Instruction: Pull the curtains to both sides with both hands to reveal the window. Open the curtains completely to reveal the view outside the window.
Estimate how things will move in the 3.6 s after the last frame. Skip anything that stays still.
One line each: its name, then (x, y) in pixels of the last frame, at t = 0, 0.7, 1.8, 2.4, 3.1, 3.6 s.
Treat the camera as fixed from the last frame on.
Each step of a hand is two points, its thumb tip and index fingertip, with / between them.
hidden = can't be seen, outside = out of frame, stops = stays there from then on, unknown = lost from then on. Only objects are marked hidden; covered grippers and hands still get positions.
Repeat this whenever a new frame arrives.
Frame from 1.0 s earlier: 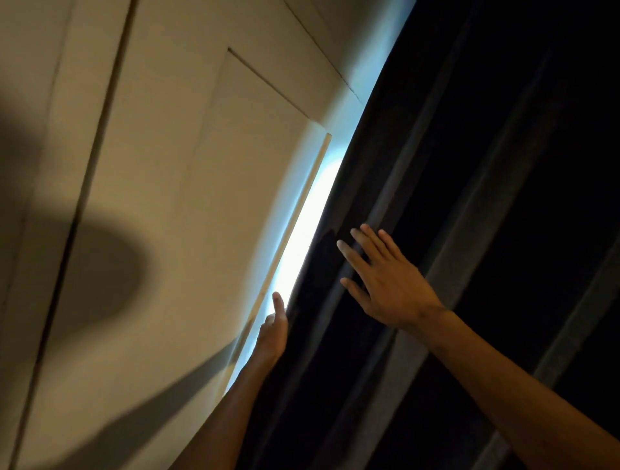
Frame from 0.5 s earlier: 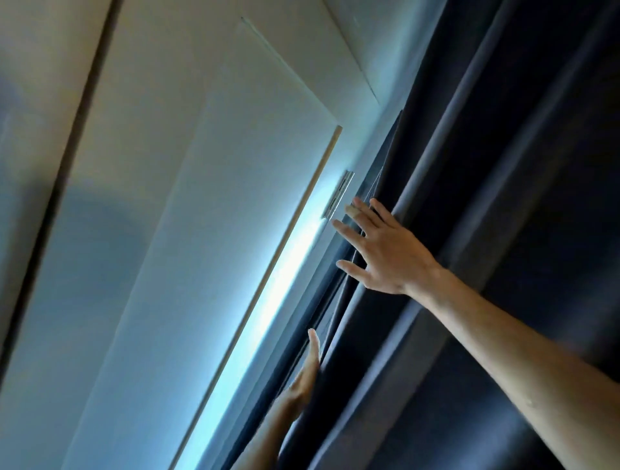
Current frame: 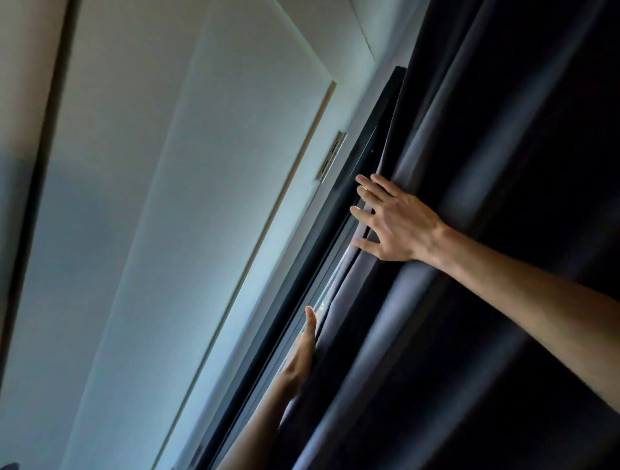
dark gray curtain: (470, 291) (444, 290) outside hidden hidden hidden
left hand: (316, 309)/(335, 334) (281, 342)/(280, 352) (484, 455)/(472, 445) outside unknown
right hand: (351, 238)/(351, 201) (327, 252)/(341, 209) outside outside unknown

